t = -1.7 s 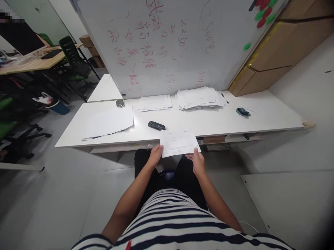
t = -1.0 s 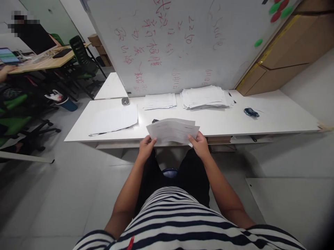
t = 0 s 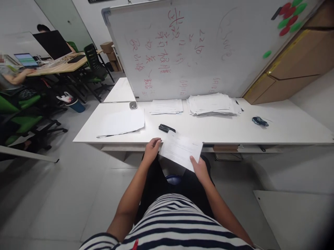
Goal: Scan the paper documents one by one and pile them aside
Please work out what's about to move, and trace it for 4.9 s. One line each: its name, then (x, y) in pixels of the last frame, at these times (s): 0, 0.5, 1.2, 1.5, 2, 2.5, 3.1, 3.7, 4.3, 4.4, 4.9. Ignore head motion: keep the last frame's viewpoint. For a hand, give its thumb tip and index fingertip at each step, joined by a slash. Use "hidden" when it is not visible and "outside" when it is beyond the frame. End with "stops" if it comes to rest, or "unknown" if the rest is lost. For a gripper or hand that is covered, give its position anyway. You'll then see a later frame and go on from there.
set of printed white sheets: (181, 150) (190, 153) (182, 149) (183, 149) (182, 149) (194, 155) (190, 129) (165, 106) stops
left hand: (160, 140)/(161, 139) (172, 132)/(171, 126) (172, 132)/(171, 127) (173, 130)/(172, 128) (173, 129)/(173, 129) (169, 129)/(171, 127) (166, 131)/(165, 126) (165, 129)/(162, 125) stops
right hand: (190, 155)/(190, 153) (199, 161)/(197, 158) (191, 154)/(189, 152) (190, 154)/(189, 152) (189, 156)/(188, 153) (205, 161)/(203, 160) (201, 134)/(200, 132) (179, 104)/(180, 97) (199, 111)/(206, 106) (199, 111)/(206, 106) (203, 111)/(205, 108)

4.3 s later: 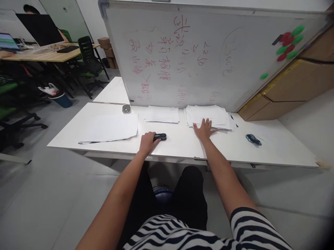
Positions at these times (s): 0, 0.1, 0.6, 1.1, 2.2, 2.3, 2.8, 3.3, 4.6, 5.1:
black stapler: (159, 137) (159, 136) (160, 135) (160, 135) (153, 140) (153, 140) hidden hidden (159, 140) (157, 140)
set of printed white sheets: (208, 115) (208, 115) (209, 115) (208, 116) (184, 142) (183, 146) (179, 150) (172, 144) (187, 172) (177, 161)
left hand: (159, 139)/(156, 135) (159, 139)/(156, 135) (159, 139)/(156, 135) (160, 139)/(156, 135) (157, 140)/(160, 134) (156, 142)/(163, 138) (157, 142)/(158, 141) (154, 143)/(153, 142) (159, 141)/(159, 136) (158, 144)/(158, 139)
right hand: (196, 123)/(203, 118) (196, 123)/(203, 119) (200, 124)/(202, 120) (200, 125)/(201, 121) (199, 150)/(194, 144) (196, 156)/(191, 148) (207, 148)/(199, 141) (187, 147)/(187, 144) (203, 185)/(202, 180) (193, 170)/(192, 166)

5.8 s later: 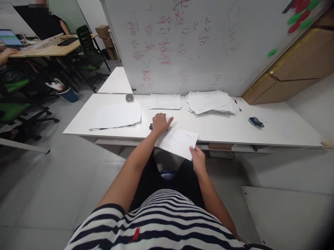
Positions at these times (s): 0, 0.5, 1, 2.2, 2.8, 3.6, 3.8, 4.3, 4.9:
black stapler: (156, 126) (162, 127) (160, 127) stops
set of printed white sheets: (178, 142) (177, 142) (197, 134) (166, 97) stops
set of blank white sheets: hidden hidden hidden hidden (215, 99) (211, 101) (212, 101) (211, 99) (206, 93)
left hand: (171, 116)/(168, 114) (166, 113)/(163, 109) (161, 129)/(158, 125) stops
right hand: (191, 147)/(189, 144) (187, 151)/(186, 150) (210, 148)/(210, 146) (194, 112)/(201, 104) (207, 110)/(208, 104) (199, 110)/(206, 106) (199, 109)/(206, 106) (201, 107)/(206, 106) (211, 103)/(209, 107)

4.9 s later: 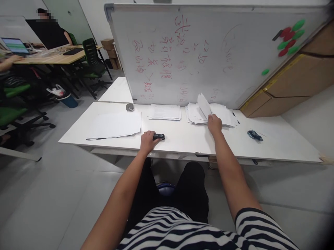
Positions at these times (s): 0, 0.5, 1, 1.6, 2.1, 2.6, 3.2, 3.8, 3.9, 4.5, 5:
black stapler: (158, 137) (148, 133) stops
set of blank white sheets: (205, 107) (190, 143) (193, 149) (194, 153) (193, 159) (205, 156) (264, 216) (241, 172) (229, 171) (182, 160) (178, 126)
set of white sheets with blank backs: hidden (181, 138) (183, 142) (177, 140) (173, 140) (170, 129) (220, 81) (210, 114) stops
left hand: (160, 139)/(156, 135) (153, 140)/(157, 134) (163, 144)/(162, 148) (155, 140)/(154, 139) (152, 140)/(149, 140) (153, 127)/(151, 128) (209, 87)/(207, 90) (220, 154)/(220, 143) (213, 162)/(211, 154) (172, 157)/(168, 158) (174, 131)/(172, 128)
right hand: (211, 117)/(209, 120) (206, 151)/(202, 155) (205, 160)/(200, 154) (205, 162)/(198, 156) (207, 164)/(199, 156) (220, 167)/(213, 163) (280, 232)/(265, 228) (248, 185)/(238, 181) (238, 184)/(230, 179) (198, 173)/(195, 166) (185, 133)/(189, 126)

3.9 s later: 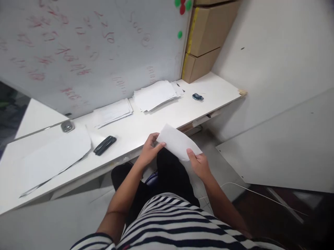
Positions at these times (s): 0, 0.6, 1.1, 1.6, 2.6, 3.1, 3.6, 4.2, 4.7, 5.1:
black stapler: (105, 145) (105, 145) (105, 145) (105, 145) (114, 149) (117, 153) (118, 151) (116, 152) (117, 151) (105, 146)
set of blank white sheets: (178, 142) (137, 157) (116, 127) (117, 136) (146, 153) (133, 161) (135, 161) (136, 160) (134, 156) (142, 141)
left hand: (164, 143)/(161, 136) (124, 162)/(124, 164) (113, 136)/(114, 131) (121, 145)/(122, 141) (115, 152)/(113, 147) (120, 157)/(119, 151) (122, 135)/(120, 133) (125, 137)/(123, 135) (115, 153)/(112, 150) (104, 151)/(100, 150)
right hand: (187, 150)/(184, 147) (152, 161)/(152, 155) (125, 132)/(130, 121) (140, 144)/(148, 133) (158, 157)/(158, 154) (145, 161)/(145, 157) (148, 161)/(148, 159) (146, 164)/(147, 162) (148, 155)/(149, 155) (157, 141)/(158, 140)

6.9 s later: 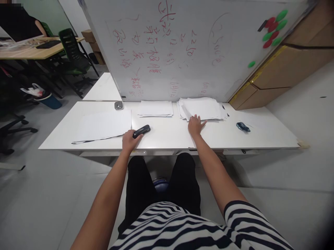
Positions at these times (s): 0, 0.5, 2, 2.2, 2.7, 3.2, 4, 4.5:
black stapler: (141, 131) (140, 131) (138, 138) stops
set of white sheets with blank backs: (195, 109) (194, 108) (171, 160) (171, 162) (168, 141) (163, 132) (163, 134) (168, 146)
left hand: (142, 135)/(137, 134) (142, 135)/(137, 133) (158, 162)/(157, 160) (158, 163)/(156, 162) (156, 146)/(153, 138) (154, 139)/(152, 133) (156, 133)/(156, 128) (158, 143)/(157, 140)
right hand: (192, 119)/(191, 117) (197, 117)/(195, 119) (189, 161)/(188, 158) (184, 164)/(185, 158) (185, 148)/(184, 143) (173, 137)/(177, 132) (176, 135)/(180, 128) (181, 152)/(180, 149)

